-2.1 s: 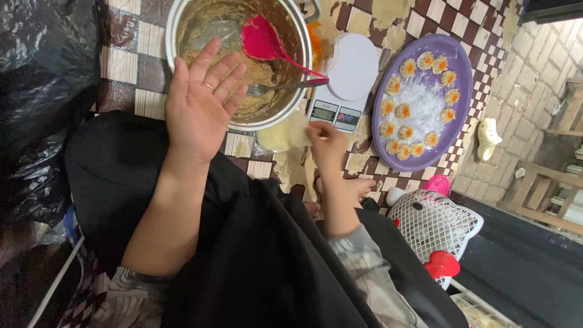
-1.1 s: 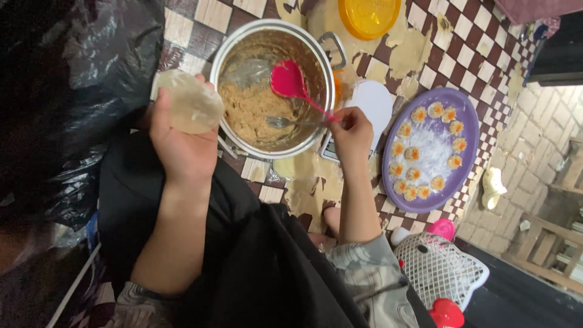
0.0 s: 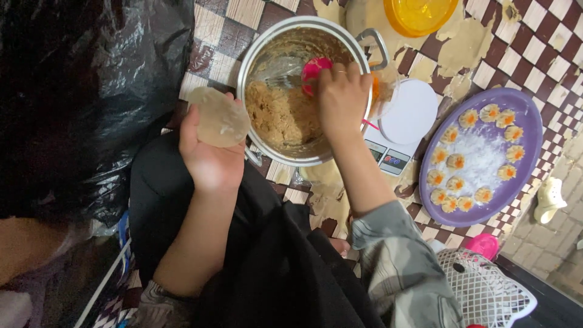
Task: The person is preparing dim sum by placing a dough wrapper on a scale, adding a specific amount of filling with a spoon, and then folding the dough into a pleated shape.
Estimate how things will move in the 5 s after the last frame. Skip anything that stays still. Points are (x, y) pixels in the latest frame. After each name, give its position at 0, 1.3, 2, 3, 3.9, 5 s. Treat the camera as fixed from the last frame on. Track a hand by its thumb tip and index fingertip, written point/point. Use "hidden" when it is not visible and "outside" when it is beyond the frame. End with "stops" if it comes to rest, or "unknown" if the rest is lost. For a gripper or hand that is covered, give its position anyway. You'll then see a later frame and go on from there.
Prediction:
round dough wrapper / dumpling: (219, 118) (249, 108) (282, 121) (226, 100) (243, 104) (264, 113)
metal fork: (301, 82) (350, 115) (315, 140) (293, 104) (334, 118) (314, 144)
left hand: (191, 105)/(208, 94) (221, 101)/(237, 89) (250, 104)/(277, 93) (185, 94)/(210, 76) (203, 99)/(231, 81) (227, 99)/(255, 84)
right hand: (318, 76)/(327, 80) (357, 123)/(375, 125) (327, 155)/(328, 152) (313, 108)/(317, 108) (357, 138)/(359, 132) (340, 166)/(338, 160)

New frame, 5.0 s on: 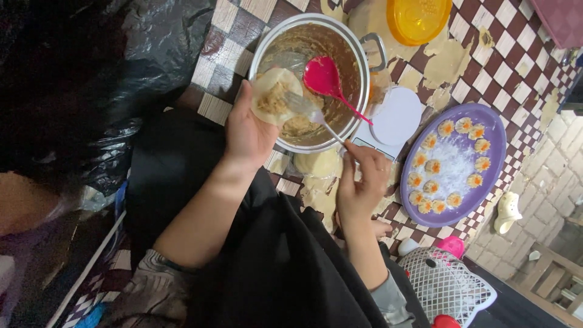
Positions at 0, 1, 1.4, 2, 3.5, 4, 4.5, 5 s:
round dough wrapper / dumpling: (276, 97) (230, 83) (268, 93) (271, 96) (378, 134) (392, 153) stops
metal fork: (325, 126) (304, 112) (338, 104) (345, 131) (330, 169) stops
left hand: (241, 79)/(269, 67) (192, 72)/(210, 57) (237, 77)/(260, 69) (237, 82)/(264, 77) (379, 130)/(364, 127) (343, 205)/(341, 189) (297, 228)/(304, 210) (351, 168)/(350, 166)
right hand: (346, 151)/(346, 143) (327, 121)/(326, 120) (356, 135)/(358, 128) (371, 162)/(365, 155) (478, 217)/(490, 215) (473, 220)/(483, 215) (439, 211)/(445, 208) (379, 187)/(378, 186)

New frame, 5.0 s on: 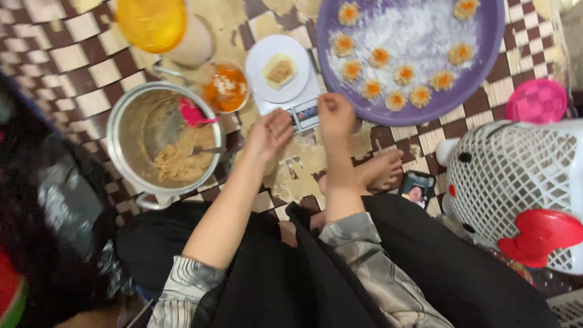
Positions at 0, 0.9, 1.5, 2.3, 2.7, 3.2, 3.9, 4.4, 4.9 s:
round dough wrapper / dumpling: (280, 71) (275, 79) (285, 104) outside outside outside outside outside outside
left hand: (270, 113)/(279, 109) (268, 93)/(268, 99) (259, 105)/(267, 93) outside outside outside outside outside outside
right hand: (320, 101)/(323, 99) (331, 94)/(327, 88) (303, 117)/(304, 105) outside outside outside outside outside outside

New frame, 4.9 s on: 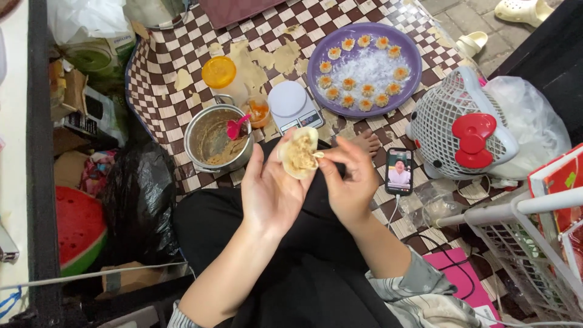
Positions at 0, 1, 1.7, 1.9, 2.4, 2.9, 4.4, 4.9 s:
round dough wrapper / dumpling: (300, 153) (311, 162) (304, 158) (311, 164) (313, 170) (311, 170) stops
left hand: (253, 144)/(294, 127) (276, 149)/(310, 138) (266, 150)/(303, 135) (272, 154)/(308, 140) (270, 156)/(312, 145) (267, 158)/(306, 150) (267, 166)/(296, 146) (288, 162)/(299, 157)
right hand: (320, 159)/(339, 137) (330, 165)/(360, 135) (328, 168)/(367, 138) (331, 163)/(370, 136) (327, 169)/(367, 133) (335, 163)/(372, 132) (314, 170)/(320, 170) (322, 167)/(361, 128)

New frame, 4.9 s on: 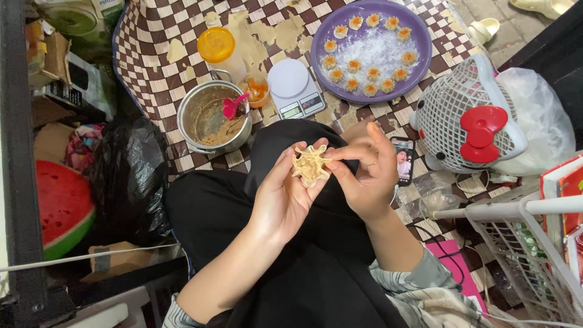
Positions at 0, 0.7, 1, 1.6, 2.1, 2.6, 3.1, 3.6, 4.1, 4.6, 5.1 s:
round dough wrapper / dumpling: (311, 165) (310, 183) (301, 171) (296, 161) (300, 168) (294, 174) (237, 122) (177, 99) (184, 112) (203, 116) (207, 119)
left hand: (290, 152)/(302, 148) (298, 159)/(304, 161) (286, 151)/(301, 136) (276, 148)/(288, 142) (284, 150)/(306, 136) (278, 151)/(299, 144) (209, 96)/(236, 86) (160, 90)/(178, 69) (176, 105)/(192, 94) (192, 107)/(201, 104) (199, 111)/(210, 106)
right hand: (327, 160)/(373, 120) (318, 171)/(333, 135) (322, 175)/(349, 129) (323, 171)/(367, 145) (313, 169)/(344, 143) (304, 169)/(340, 131) (276, 110)/(277, 100) (191, 89)/(144, 49) (187, 109)/(170, 73) (205, 111)/(206, 82) (212, 118)/(203, 87)

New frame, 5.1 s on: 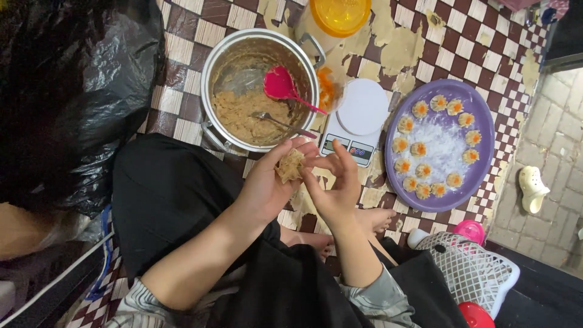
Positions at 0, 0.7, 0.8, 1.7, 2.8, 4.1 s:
round dough wrapper / dumpling: (291, 166) (288, 168) (289, 167) (296, 155) (296, 158) (300, 155)
left hand: (286, 142)/(299, 137) (285, 144)/(300, 137) (286, 145)/(300, 138) (273, 136)/(297, 130) (285, 146)/(303, 132) (288, 149)/(303, 131)
right hand: (298, 171)/(336, 139) (293, 179)/(338, 149) (296, 173)/(344, 147) (297, 168)/(345, 150) (302, 167)/(347, 146) (302, 165)/(346, 154)

